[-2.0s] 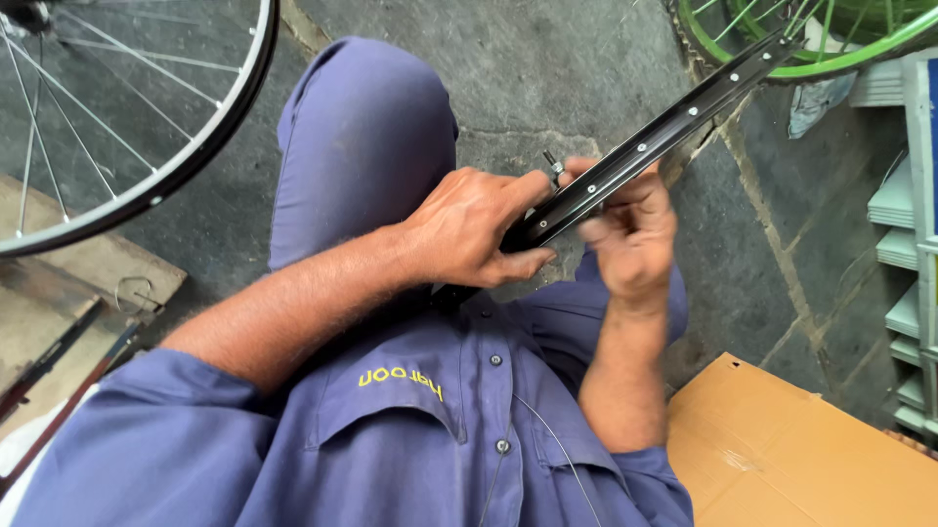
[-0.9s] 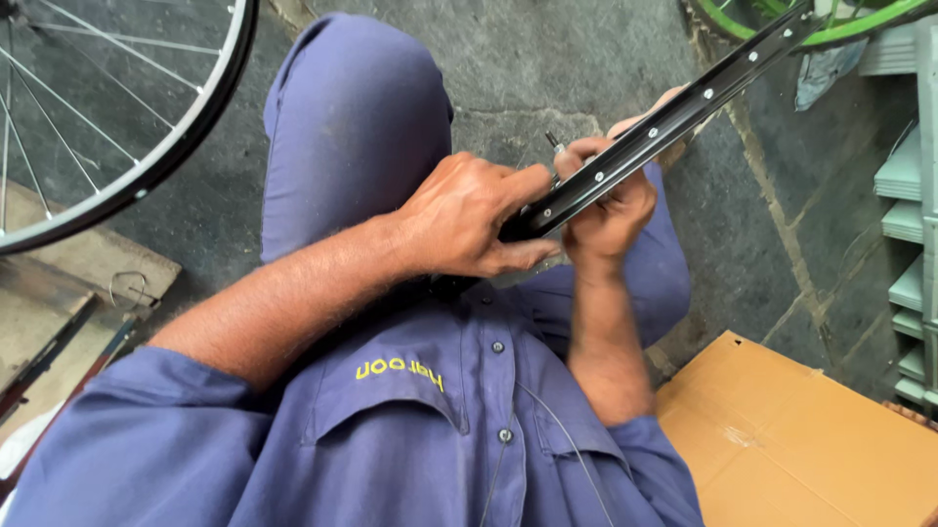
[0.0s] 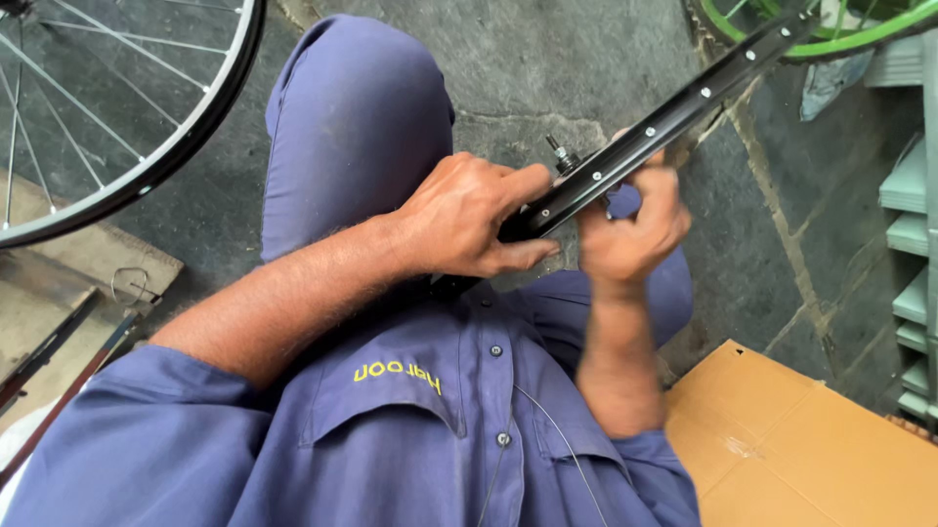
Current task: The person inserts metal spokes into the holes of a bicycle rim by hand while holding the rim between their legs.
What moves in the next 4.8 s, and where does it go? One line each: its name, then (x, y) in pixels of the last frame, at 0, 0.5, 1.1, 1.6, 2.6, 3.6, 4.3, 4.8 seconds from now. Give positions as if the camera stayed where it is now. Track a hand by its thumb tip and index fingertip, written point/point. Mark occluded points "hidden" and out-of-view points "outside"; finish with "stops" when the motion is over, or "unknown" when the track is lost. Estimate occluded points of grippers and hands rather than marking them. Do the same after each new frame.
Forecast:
left hand: (547, 251)/(530, 202) (549, 261)/(524, 212) stops
right hand: (573, 167)/(623, 162) (562, 161)/(573, 151) (606, 211)/(611, 173) (567, 184)/(587, 158) (576, 192)/(596, 161) (573, 213)/(588, 157) (613, 194)/(601, 169) (575, 185)/(606, 161)

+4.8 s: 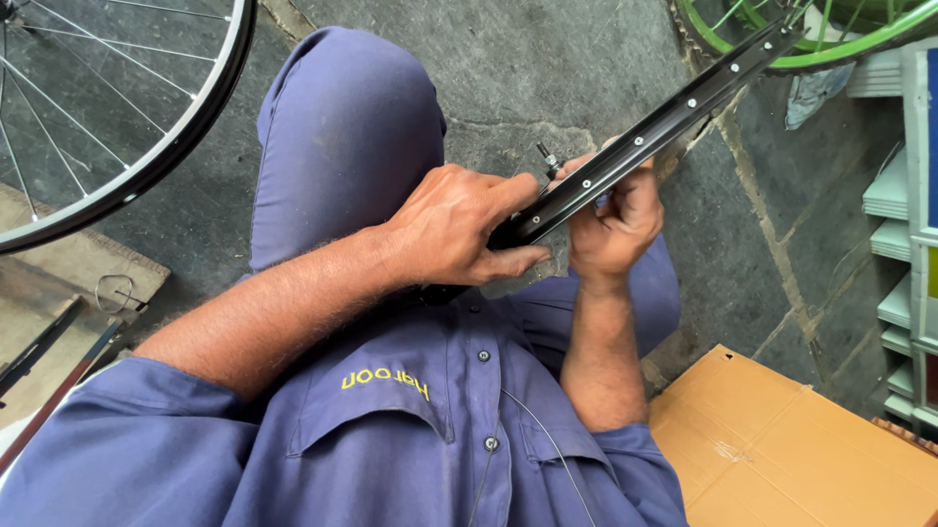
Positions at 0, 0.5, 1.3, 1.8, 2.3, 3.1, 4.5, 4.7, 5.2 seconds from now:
black spoked bicycle wheel: (605, 171) (589, 159) (591, 161) (591, 166) (586, 167) (591, 172) stops
left hand: (540, 261)/(513, 212) (590, 172)/(561, 110) (545, 260)/(491, 214) (538, 254)/(488, 219) (537, 251)/(489, 219) (534, 255)/(488, 221) stops
right hand: (568, 181)/(598, 156) (583, 179)/(581, 158) (536, 168)/(550, 152) (572, 208)/(589, 185) (548, 210)/(560, 184) (570, 222)/(574, 177) (551, 205)/(578, 191) (557, 196)/(603, 168) (565, 181)/(593, 149)

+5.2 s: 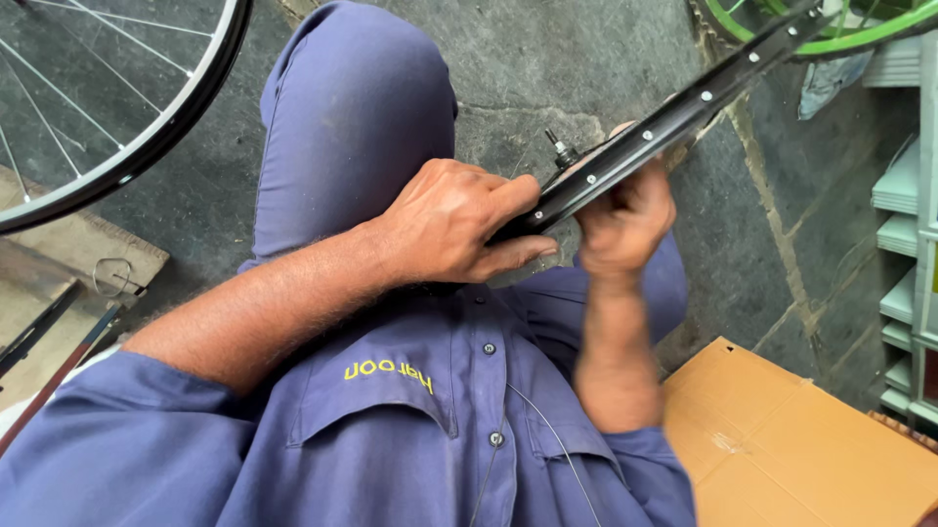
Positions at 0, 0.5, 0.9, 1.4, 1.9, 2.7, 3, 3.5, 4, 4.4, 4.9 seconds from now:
right hand: (583, 170)/(612, 137) (612, 213)/(605, 153) (561, 180)/(572, 159) (580, 208)/(580, 172) (596, 205)/(612, 162) (564, 155)/(584, 133) (572, 198)/(570, 158) (618, 192)/(600, 160) (574, 176)/(595, 167) (567, 173)/(589, 154) (600, 212)/(594, 162)

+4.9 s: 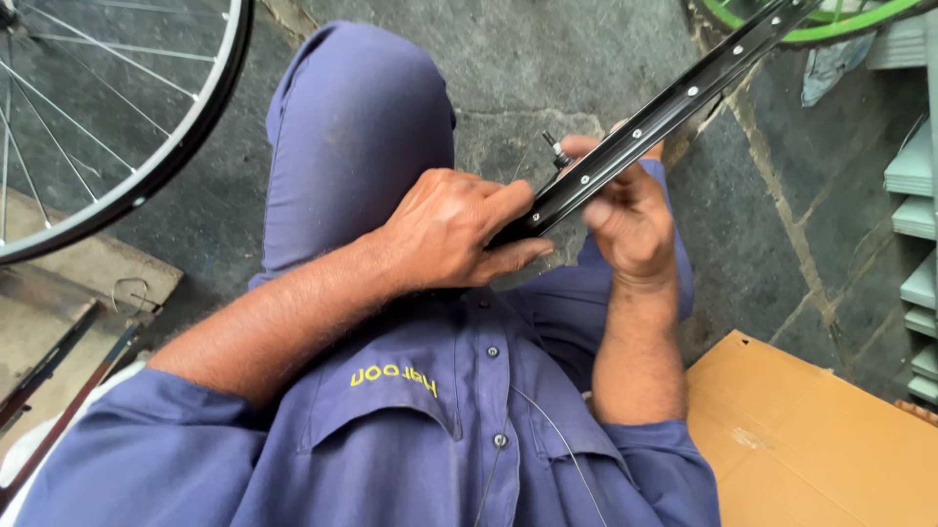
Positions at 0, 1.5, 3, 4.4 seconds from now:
right hand: (595, 209)/(588, 160) (564, 178)/(583, 154) (594, 190)/(619, 158) (600, 178)/(596, 151)

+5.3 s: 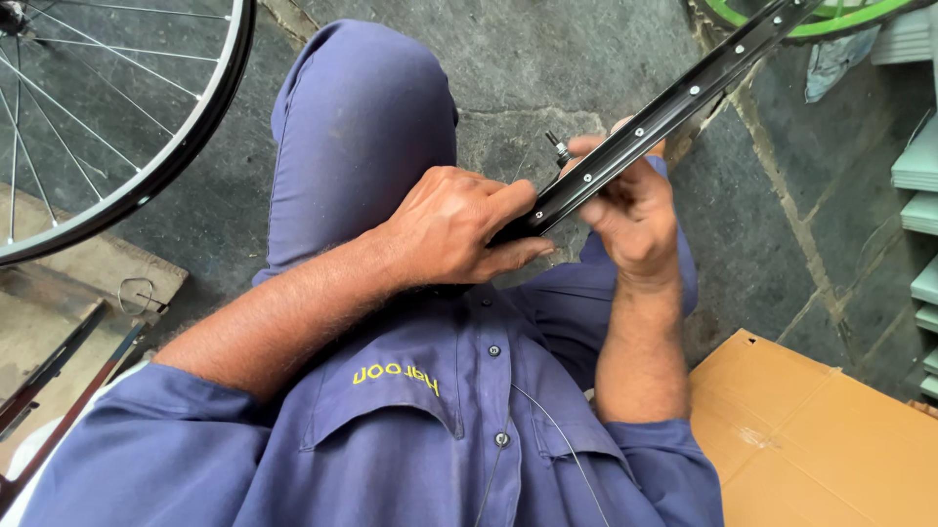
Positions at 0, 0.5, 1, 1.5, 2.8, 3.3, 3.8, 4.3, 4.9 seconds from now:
black spoked bicycle wheel: (604, 162) (598, 164) (600, 163) (596, 162) (653, 178) (621, 157) (617, 160) (612, 161) (620, 154)
small metal spoke wrench: hidden hidden hidden hidden (571, 195) (584, 194) (584, 194) (585, 197) (600, 195)
left hand: (544, 251)/(506, 216) (542, 246)/(500, 213) (540, 248)/(506, 210) (605, 178)/(560, 124) (550, 248)/(511, 209) stops
right hand: (576, 206)/(581, 149) (576, 183)/(588, 177) (546, 158)/(597, 179) (581, 180)/(572, 183) (531, 195)/(565, 173) (556, 185)/(592, 176) (550, 205)/(579, 158) (542, 166)/(593, 160) (564, 183)/(597, 171)

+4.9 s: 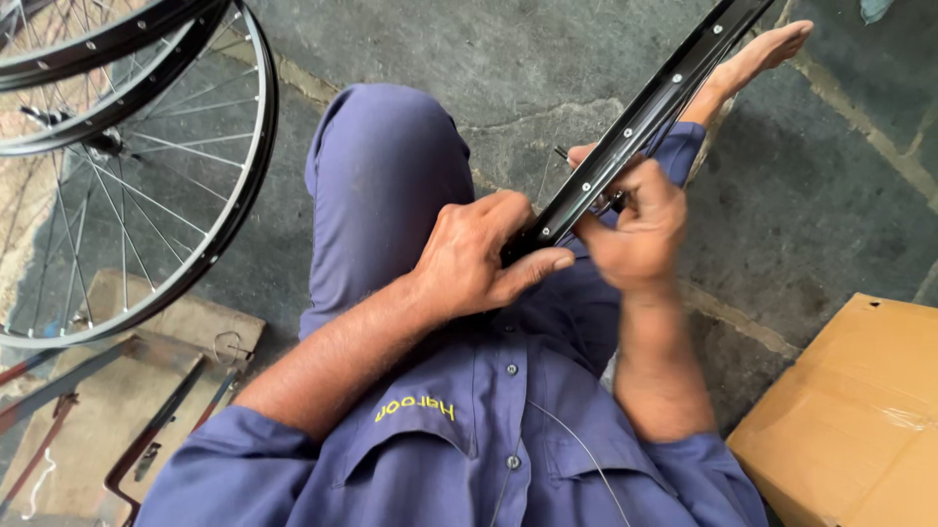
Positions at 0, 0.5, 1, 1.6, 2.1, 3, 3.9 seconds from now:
right hand: (564, 200)/(596, 179) (579, 186)/(583, 160) (584, 208)/(575, 170) (606, 213)/(575, 169) (564, 178)/(576, 134) (598, 198)/(594, 139) (556, 193)/(552, 171)

